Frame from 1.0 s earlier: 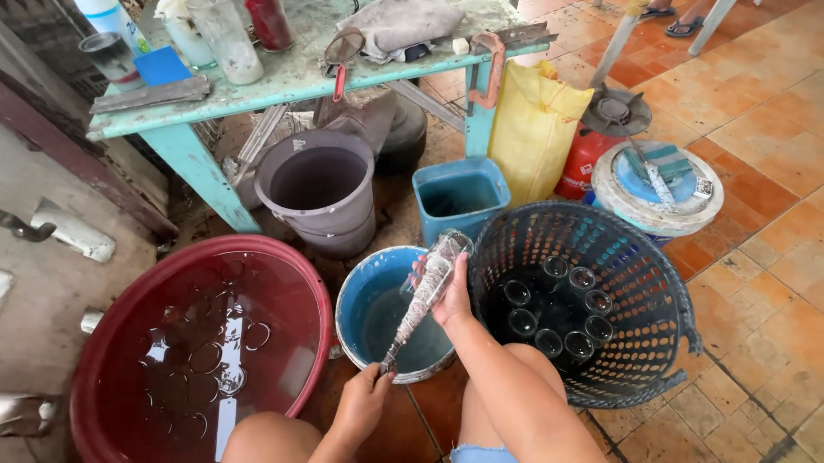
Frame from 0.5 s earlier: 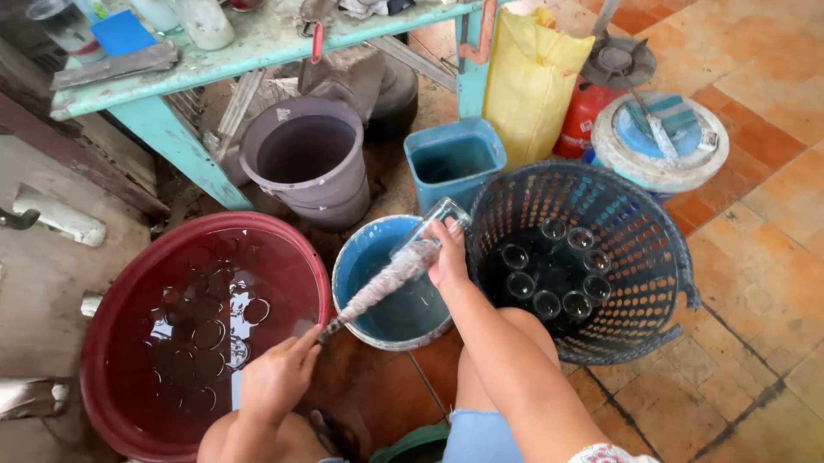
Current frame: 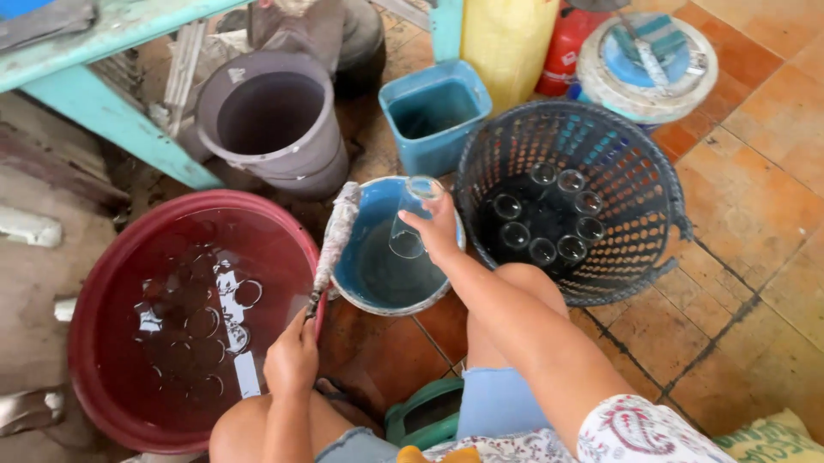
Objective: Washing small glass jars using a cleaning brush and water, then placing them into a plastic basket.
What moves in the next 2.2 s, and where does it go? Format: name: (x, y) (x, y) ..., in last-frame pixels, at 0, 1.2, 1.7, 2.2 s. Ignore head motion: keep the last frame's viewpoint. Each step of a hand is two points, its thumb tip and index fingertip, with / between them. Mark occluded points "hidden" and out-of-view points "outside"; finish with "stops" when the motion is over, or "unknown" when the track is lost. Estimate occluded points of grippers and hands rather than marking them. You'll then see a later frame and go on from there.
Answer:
small clear glass jar: (413, 216) (389, 204) (397, 237) (394, 241)
cloth-wrapped cleaning brush: (330, 255) (324, 233) (320, 241) (319, 239)
left hand: (308, 324)/(305, 309) (312, 300)/(312, 296) (309, 309)/(307, 306) (306, 309)/(305, 308)
right hand: (401, 214)/(428, 188) (376, 218)/(396, 171) (382, 246)/(408, 197) (380, 258)/(392, 208)

